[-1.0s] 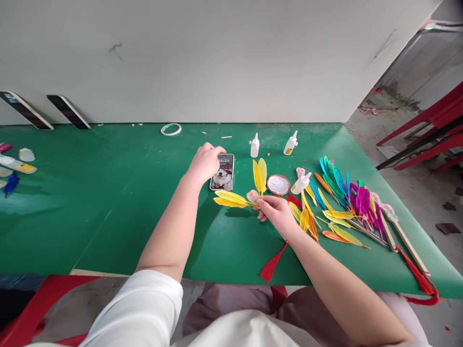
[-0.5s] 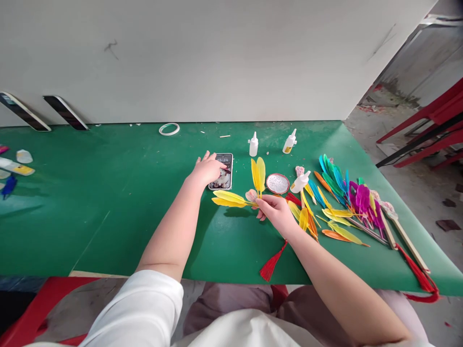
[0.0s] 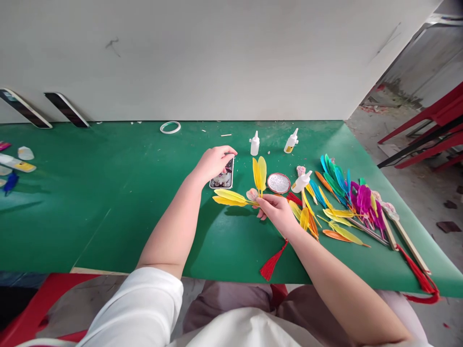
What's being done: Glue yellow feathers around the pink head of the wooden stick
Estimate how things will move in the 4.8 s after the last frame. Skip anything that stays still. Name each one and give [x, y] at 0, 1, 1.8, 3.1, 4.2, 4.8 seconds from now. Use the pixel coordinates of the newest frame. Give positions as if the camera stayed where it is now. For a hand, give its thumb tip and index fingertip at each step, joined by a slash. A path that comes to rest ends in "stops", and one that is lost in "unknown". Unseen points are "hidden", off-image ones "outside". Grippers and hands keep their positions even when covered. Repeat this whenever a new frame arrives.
left hand: [232, 156]/[238, 155] [260, 181]/[260, 155] [259, 182]/[262, 157] [256, 179]/[259, 153] [256, 179]/[260, 154] [256, 179]/[256, 147]

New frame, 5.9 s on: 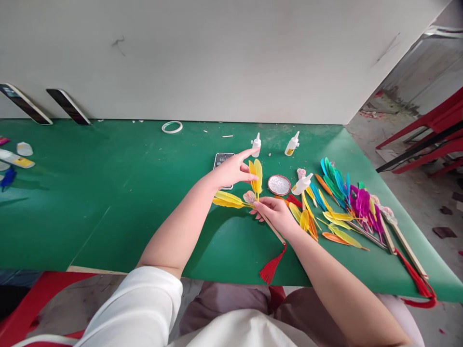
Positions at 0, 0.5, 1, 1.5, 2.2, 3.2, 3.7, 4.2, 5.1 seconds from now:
wooden stick with pink head, yellow feathers and red tassel: [255, 204] [256, 205] [256, 205] [255, 205] hidden [259, 219] [263, 222] [267, 224] [272, 232]
left hand: [260, 178]/[260, 149] [258, 180]/[262, 152] [259, 180]/[264, 154] [259, 173]/[260, 148] [261, 275]/[283, 227] unknown

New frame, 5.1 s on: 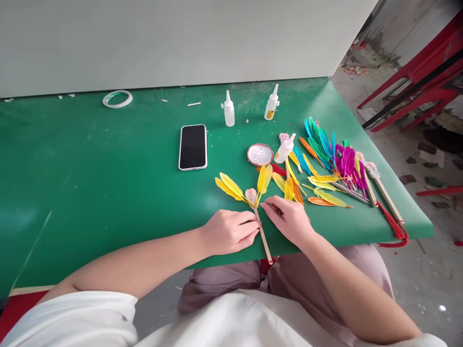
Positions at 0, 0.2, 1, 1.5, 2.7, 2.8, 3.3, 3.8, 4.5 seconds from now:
yellow feather: [280, 182] [280, 182] [283, 190] [286, 189] [234, 182] stops
left hand: [254, 230]/[260, 227] [255, 232]/[264, 226] [255, 233]/[263, 230] [253, 219]/[262, 218] [232, 168]/[232, 157] [231, 168]/[231, 157] [232, 169]/[233, 159] stops
right hand: [264, 205]/[265, 210] [277, 199]/[276, 202] [280, 196]/[292, 195] [289, 187]/[293, 192] [262, 198]/[250, 197] stops

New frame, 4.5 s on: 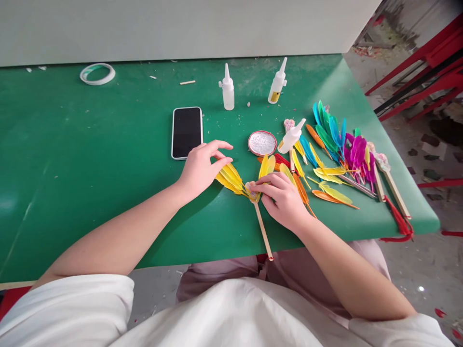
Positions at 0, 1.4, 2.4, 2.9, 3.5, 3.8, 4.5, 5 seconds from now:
white glue bottle with yellow label: [290, 139] [290, 139] [290, 139] [290, 139] [290, 139] [290, 139] [324, 122] [313, 156]
left hand: [230, 158]/[232, 149] [231, 163]/[235, 146] [234, 166]/[238, 151] [227, 152]/[230, 140] [239, 177]/[242, 172] [239, 174]/[240, 174] [235, 176]/[250, 176] [236, 177]/[250, 177]
right hand: [262, 190]/[250, 190] [259, 195]/[247, 195] [262, 198]/[249, 194] [260, 197]/[249, 194] [257, 197]/[248, 195] [293, 165]/[287, 153] [321, 129]/[319, 125] [305, 136]/[306, 143]

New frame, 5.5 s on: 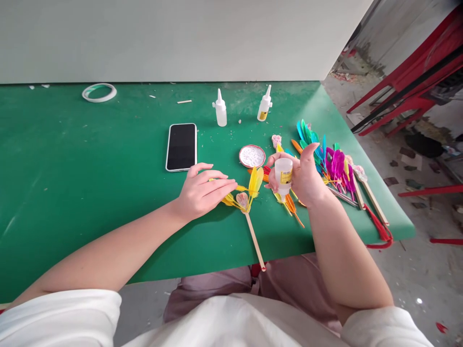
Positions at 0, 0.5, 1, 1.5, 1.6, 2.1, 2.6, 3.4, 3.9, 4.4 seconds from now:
white glue bottle with yellow label: [284, 175] [279, 183] [276, 194] [273, 195] [273, 195] [284, 192] [274, 197] [271, 186] [270, 191] [298, 174]
right hand: [303, 150]/[268, 156] [264, 206]/[263, 182] [252, 200]/[265, 191] [252, 194]/[268, 193] [252, 196]/[268, 193] [286, 202]/[260, 184] [305, 191]/[243, 187] [257, 204]/[248, 182] [251, 203]/[247, 175] [269, 174]/[271, 172]

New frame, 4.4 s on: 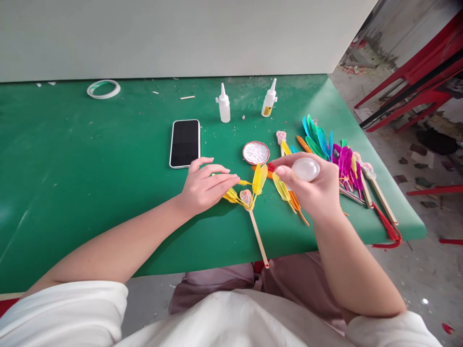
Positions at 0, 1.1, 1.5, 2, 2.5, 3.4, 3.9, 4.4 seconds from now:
yellow feather: [231, 178] [236, 186] [239, 189] stops
white glue bottle with yellow label: [305, 171] [298, 170] [288, 171] stops
left hand: [231, 182]/[239, 182] [233, 188]/[241, 190] [235, 191]/[244, 195] stops
right hand: [274, 170]/[276, 168] [309, 142]/[283, 162] [303, 150]/[276, 161] [304, 147]/[277, 159] [298, 150]/[274, 164] [298, 152]/[276, 167] [302, 147]/[280, 166] [299, 147]/[279, 166]

